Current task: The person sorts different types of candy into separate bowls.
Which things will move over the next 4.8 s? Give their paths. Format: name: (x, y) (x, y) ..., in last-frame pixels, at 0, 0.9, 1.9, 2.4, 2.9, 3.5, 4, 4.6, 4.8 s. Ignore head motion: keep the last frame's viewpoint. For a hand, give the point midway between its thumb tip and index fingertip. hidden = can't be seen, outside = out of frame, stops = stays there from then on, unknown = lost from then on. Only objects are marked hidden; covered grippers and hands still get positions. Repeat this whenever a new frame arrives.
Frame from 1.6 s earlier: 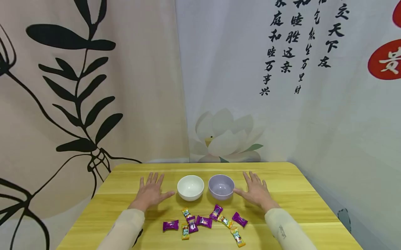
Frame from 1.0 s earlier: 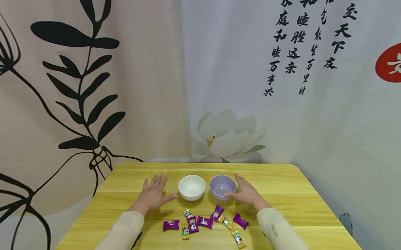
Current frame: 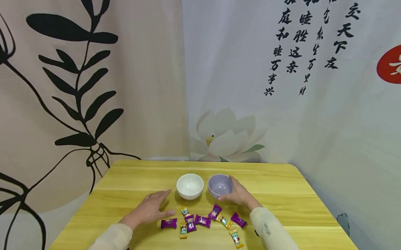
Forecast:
purple wrapped candy: (169, 224) (169, 223) (171, 213) (184, 196) (202, 182) (215, 179) (222, 190) stops
left hand: (169, 200) (167, 222) (168, 215) (181, 198) (198, 184) (211, 181) (212, 180) (207, 181) (204, 182)

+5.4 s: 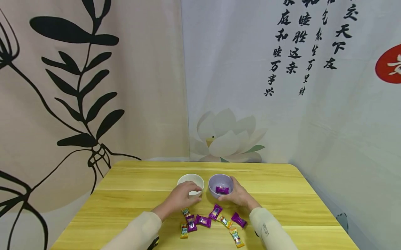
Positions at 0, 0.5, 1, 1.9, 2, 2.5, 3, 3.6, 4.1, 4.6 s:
purple wrapped candy: (204, 221) (204, 221) (204, 221) (204, 221) (204, 221) (202, 217) (203, 207) (210, 188) (216, 184) (223, 188)
left hand: (198, 195) (199, 214) (200, 219) (200, 221) (200, 221) (198, 217) (200, 207) (207, 190) (213, 185) (213, 186)

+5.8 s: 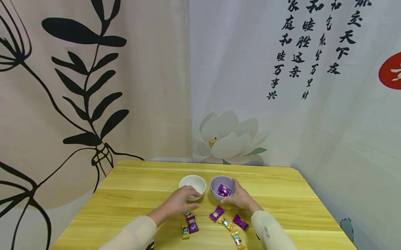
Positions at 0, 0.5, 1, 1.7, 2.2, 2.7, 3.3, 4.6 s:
purple wrapped candy: (192, 224) (192, 224) (193, 225) (197, 222) (200, 222) (202, 213) (208, 201) (220, 193)
left hand: (197, 201) (190, 213) (190, 219) (193, 221) (195, 222) (199, 214) (205, 202) (211, 180)

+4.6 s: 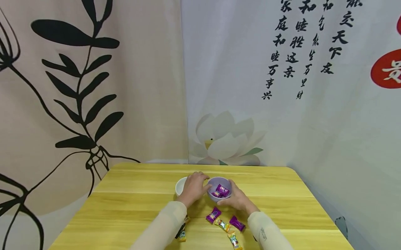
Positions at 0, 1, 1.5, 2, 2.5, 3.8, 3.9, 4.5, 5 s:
purple wrapped candy: (214, 215) (214, 215) (215, 212) (214, 215) (211, 215) (215, 187) (215, 185) (219, 189) (219, 189)
left hand: (207, 182) (209, 211) (210, 216) (207, 218) (204, 218) (207, 189) (208, 187) (212, 186) (212, 187)

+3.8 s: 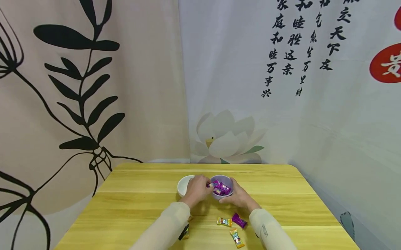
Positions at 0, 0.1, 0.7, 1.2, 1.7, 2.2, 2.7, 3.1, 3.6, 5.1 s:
purple wrapped candy: (239, 220) (239, 220) (239, 220) (239, 220) (239, 220) (239, 220) (239, 220) (238, 217) (241, 197) (216, 184)
right hand: (220, 188) (220, 188) (220, 188) (223, 188) (231, 192) (236, 211) (235, 222) (236, 218) (238, 199) (225, 181)

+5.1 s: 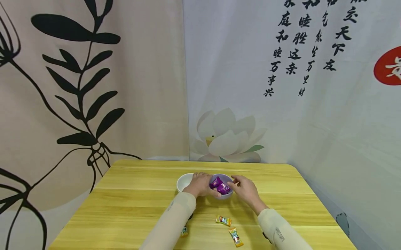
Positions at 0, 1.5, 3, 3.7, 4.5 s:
yellow wrapped candy: (236, 237) (236, 237) (236, 237) (233, 233) (228, 233)
left hand: (214, 185) (197, 182) (186, 185) stops
right hand: (225, 179) (227, 182) (230, 230) (231, 230) (226, 233)

